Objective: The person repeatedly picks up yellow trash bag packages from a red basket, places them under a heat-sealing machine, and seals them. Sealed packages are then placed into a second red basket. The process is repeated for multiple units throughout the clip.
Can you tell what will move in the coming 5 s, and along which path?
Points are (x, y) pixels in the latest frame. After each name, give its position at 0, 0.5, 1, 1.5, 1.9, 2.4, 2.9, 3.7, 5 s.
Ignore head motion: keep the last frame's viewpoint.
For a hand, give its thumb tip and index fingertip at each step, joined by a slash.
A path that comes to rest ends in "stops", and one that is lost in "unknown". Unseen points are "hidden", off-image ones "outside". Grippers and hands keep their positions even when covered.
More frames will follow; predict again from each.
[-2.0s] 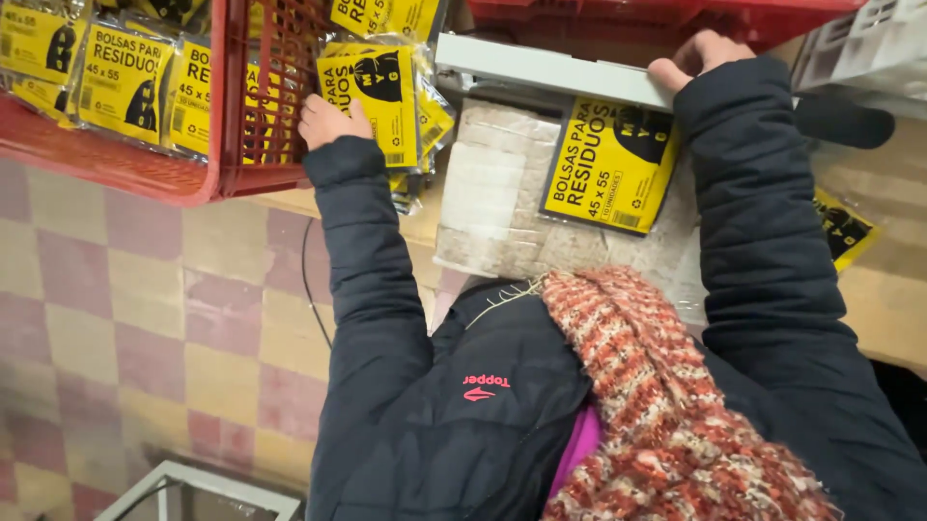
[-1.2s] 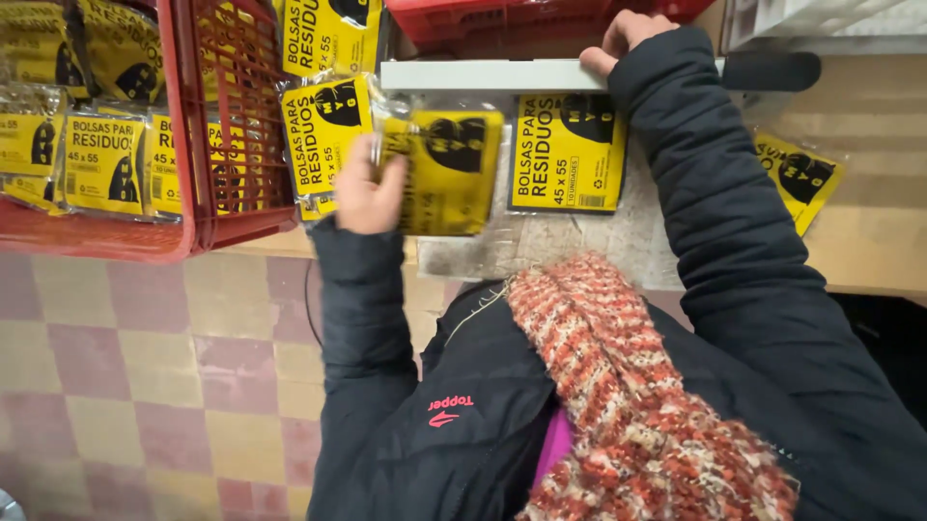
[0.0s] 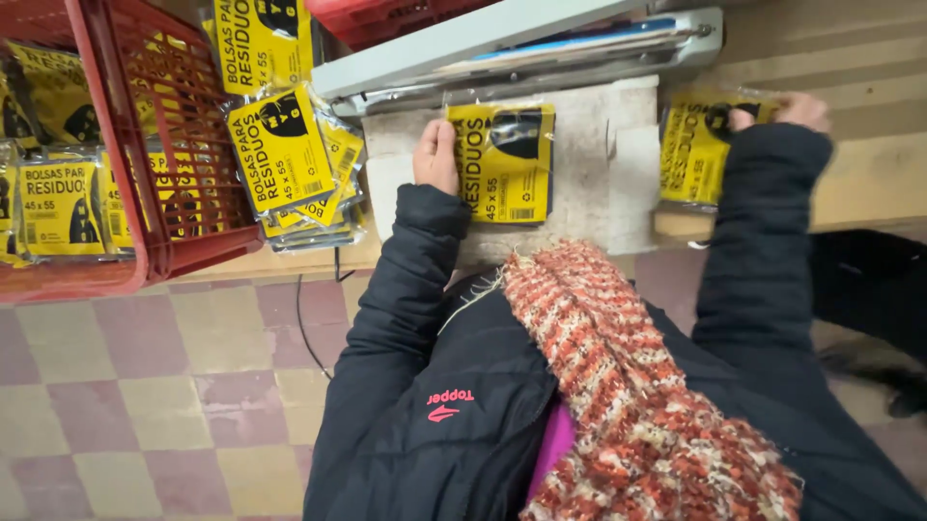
heat sealer lever arm with black handle: (558, 14) (558, 14) (541, 29) (527, 42) (525, 45) (540, 39) (580, 10) (580, 10) (550, 26)
yellow trash bag package: (717, 148) (737, 119) (737, 119) (737, 119) (737, 119) (737, 119) (737, 119) hidden hidden
yellow trash bag package: (501, 161) (507, 130) (514, 122) (510, 123) (510, 123) (510, 123) (514, 117) (742, 126) (742, 126)
yellow trash bag package: (281, 148) (281, 148) (281, 148) (281, 148) (306, 140) (324, 153) (364, 156) (530, 170) (515, 121)
left hand: (447, 127)/(459, 124) (450, 95)/(440, 99) (453, 81)/(444, 85) (301, 132)/(284, 134) (279, 135)/(243, 138) (279, 153)/(253, 134) (333, 184)/(323, 180) (467, 142)/(473, 141) (458, 88)/(443, 93)
right hand: (715, 125)/(751, 108) (559, 58)/(575, 44) unknown

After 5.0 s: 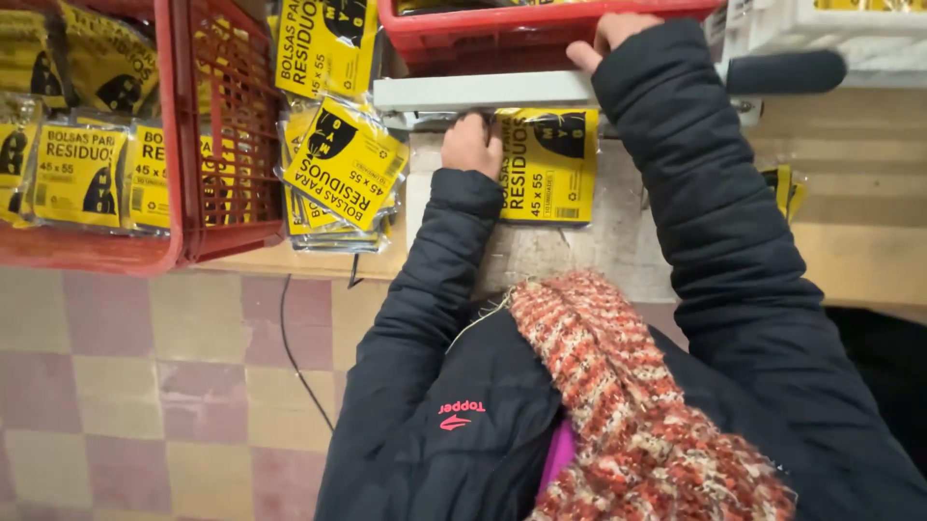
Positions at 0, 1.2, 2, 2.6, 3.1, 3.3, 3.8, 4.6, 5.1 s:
heat sealer lever arm with black handle: (601, 85) (576, 93) (608, 74) stops
yellow trash bag package: (547, 164) (542, 165) (550, 153) (747, 206) stops
yellow trash bag package: (346, 162) (346, 162) (346, 162) (342, 151) (346, 160) (350, 178) (495, 222) (553, 168) (550, 164)
left hand: (498, 124)/(484, 126) (324, 152)/(299, 119) (322, 157)/(295, 175) (316, 153)/(273, 169) (312, 168)/(301, 176) (316, 171)/(305, 168) (428, 202)/(436, 187) (495, 139)/(482, 135) (509, 161)/(484, 147)
right hand: (577, 45)/(603, 46) (559, 91)/(593, 87) (557, 149)/(610, 129) (618, 172)/(624, 152) (429, 199)/(419, 185) (426, 181)/(415, 149) (567, 192)/(562, 175) (609, 138)/(609, 144) (607, 103)/(614, 103)

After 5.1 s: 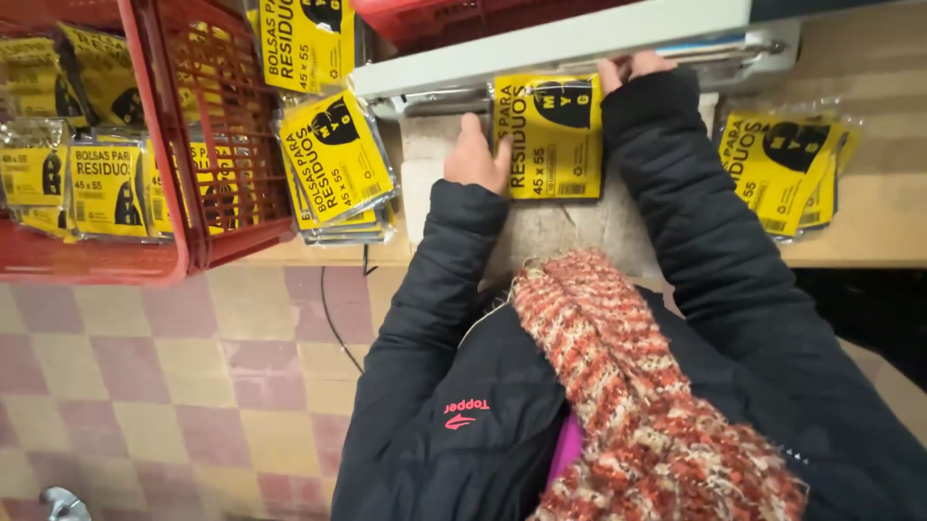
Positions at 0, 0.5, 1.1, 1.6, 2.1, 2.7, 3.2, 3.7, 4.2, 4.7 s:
heat sealer lever arm with black handle: (608, 30) (596, 40) (583, 50) (580, 54) (591, 49) (620, 32) (620, 32) (620, 32) (620, 32) (607, 42)
yellow trash bag package: (549, 136) (556, 125) (551, 133) (551, 133) (551, 133) (578, 122) (771, 175) (783, 142) stops
yellow trash bag package: (338, 155) (338, 155) (340, 142) (342, 136) (319, 132) (439, 193) (563, 195) (555, 156) (553, 130) (557, 136)
left hand: (508, 134)/(480, 122) (504, 135)/(484, 136) (334, 146)/(287, 162) (301, 133)/(278, 129) (251, 123)/(244, 120) (376, 217)/(371, 223) (511, 151)/(508, 151) (493, 98)/(487, 96) (576, 166)/(563, 115) (528, 150)/(507, 117)

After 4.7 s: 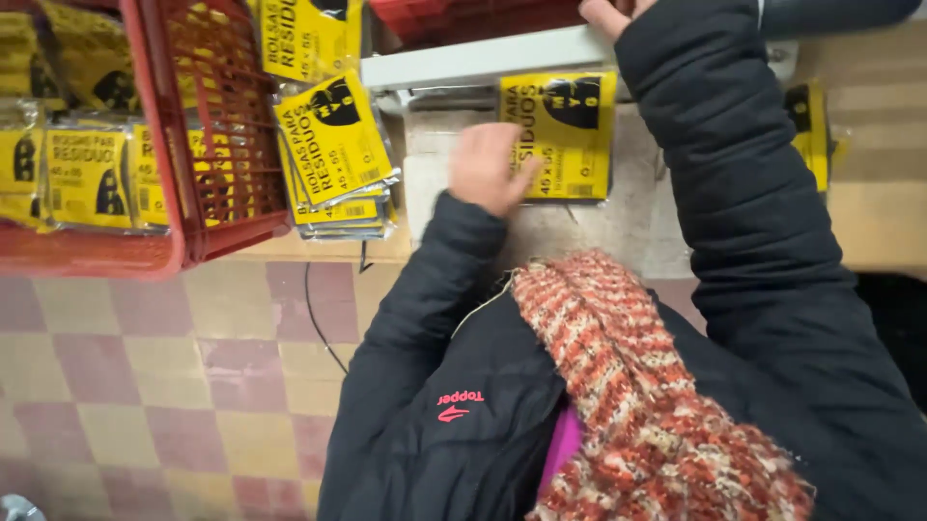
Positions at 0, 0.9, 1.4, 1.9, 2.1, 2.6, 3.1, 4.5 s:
heat sealer lever arm with black handle: (611, 50) (589, 63) (594, 64) (627, 45) (627, 45) (627, 45) (627, 45) (573, 64)
yellow trash bag package: (558, 136) (558, 136) (558, 136) (558, 136) (559, 131) (763, 180) (779, 178) (779, 178)
yellow trash bag package: (335, 137) (324, 129) (445, 193) (429, 223) (439, 223) (543, 212) (552, 161) (549, 142)
left hand: (530, 154)/(510, 120) (286, 122)/(262, 115) (405, 189)/(392, 179) (396, 209)/(382, 202) (406, 208)/(393, 201) (492, 184)/(490, 179) (499, 113)/(487, 108) (309, 142)/(289, 135)

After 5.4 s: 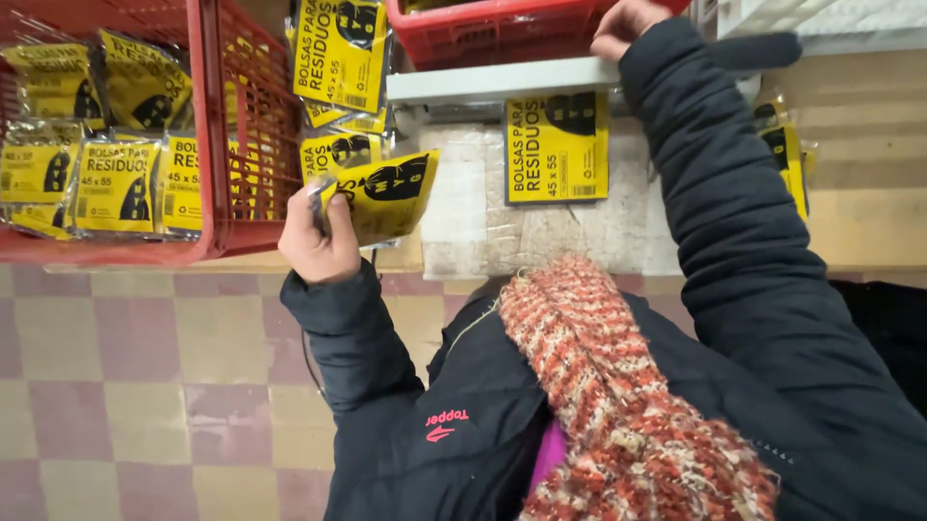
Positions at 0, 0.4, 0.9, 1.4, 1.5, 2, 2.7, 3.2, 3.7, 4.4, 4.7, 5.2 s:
heat sealer lever arm with black handle: (594, 71) (615, 58) (615, 58) (615, 58) (615, 58) (615, 58) (574, 80) (564, 78) (576, 75) (623, 47) stops
yellow trash bag package: (558, 146) (557, 149) (746, 187) (757, 174) (757, 174) (757, 174) (757, 174) (757, 174) (757, 174) (757, 174) (757, 174) hidden
yellow trash bag package: (380, 198) (390, 198) (526, 210) (554, 184) (556, 180) (544, 156) (545, 153) (548, 160) (548, 160) (554, 147) (545, 150) (742, 188)
yellow trash bag package: (340, 54) (340, 54) (340, 54) (340, 54) (340, 54) (340, 54) (340, 54) (338, 48) outside (476, 203) (506, 192) (552, 190)
left hand: (333, 195)/(322, 182) (351, 214)/(339, 206) (478, 200)/(475, 186) (501, 146)/(505, 144) (496, 139)/(496, 137) (493, 123)/(478, 124) (486, 117)/(472, 129) (330, 41)/(283, 19) (298, 49)/(280, 40) (422, 203)/(425, 203) (454, 206)/(456, 206) (485, 163)/(494, 164)
right hand: (594, 47)/(605, 42) (574, 141)/(608, 117) (749, 187)/(781, 161) (601, 137)/(598, 138) (601, 116)/(602, 119) (594, 95)/(605, 99) (556, 66)/(585, 57) (551, 82)/(580, 69) (558, 85)/(586, 74) (582, 148)/(611, 133) (569, 136)/(602, 108) (763, 180)/(795, 164)

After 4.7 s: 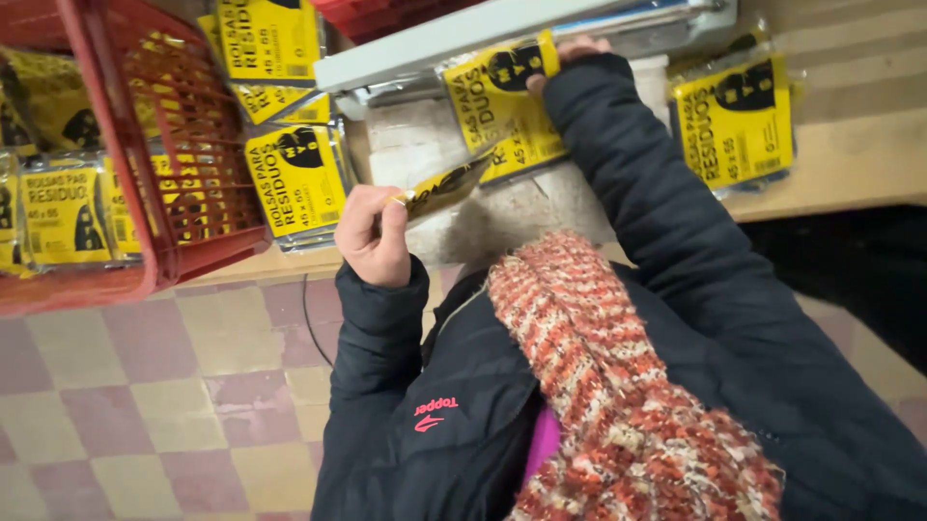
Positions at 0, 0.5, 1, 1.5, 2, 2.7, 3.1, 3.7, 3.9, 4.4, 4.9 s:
heat sealer lever arm with black handle: (565, 9) (565, 9) (565, 9) (565, 9) (540, 17) (518, 29) (528, 34) (536, 27) (558, 18) outside outside
yellow trash bag package: (507, 109) (724, 123) (747, 110) (747, 110) (747, 110) (747, 110) (747, 110) (747, 110) (747, 110) (747, 110) hidden
yellow trash bag package: (442, 188) (504, 166) (512, 130) (509, 117) (513, 119) (516, 116) (516, 116) (516, 116) (516, 116) (524, 104) (724, 111)
yellow trash bag package: (269, 32) (269, 32) (269, 32) (269, 32) (269, 32) (281, 29) outside (365, 172) (380, 183) (424, 175) (496, 174)
left hand: (398, 200)/(401, 200) (435, 139)/(446, 138) (447, 95)/(443, 90) (449, 88)/(436, 90) (448, 88)/(439, 91) outside outside (331, 176)/(317, 170) (351, 185)/(335, 175) (394, 185)/(381, 182) (439, 165)/(435, 160)
right hand: (530, 91)/(563, 54) (747, 112)/(782, 90) (549, 60)/(556, 64) (553, 42)/(564, 46) (498, 8)/outside (502, 30)/(531, 11) (502, 33)/(532, 14) (520, 16)/(540, 1) (539, 22)/(553, 13) (562, 88)/(588, 70) (689, 105)/(731, 58)

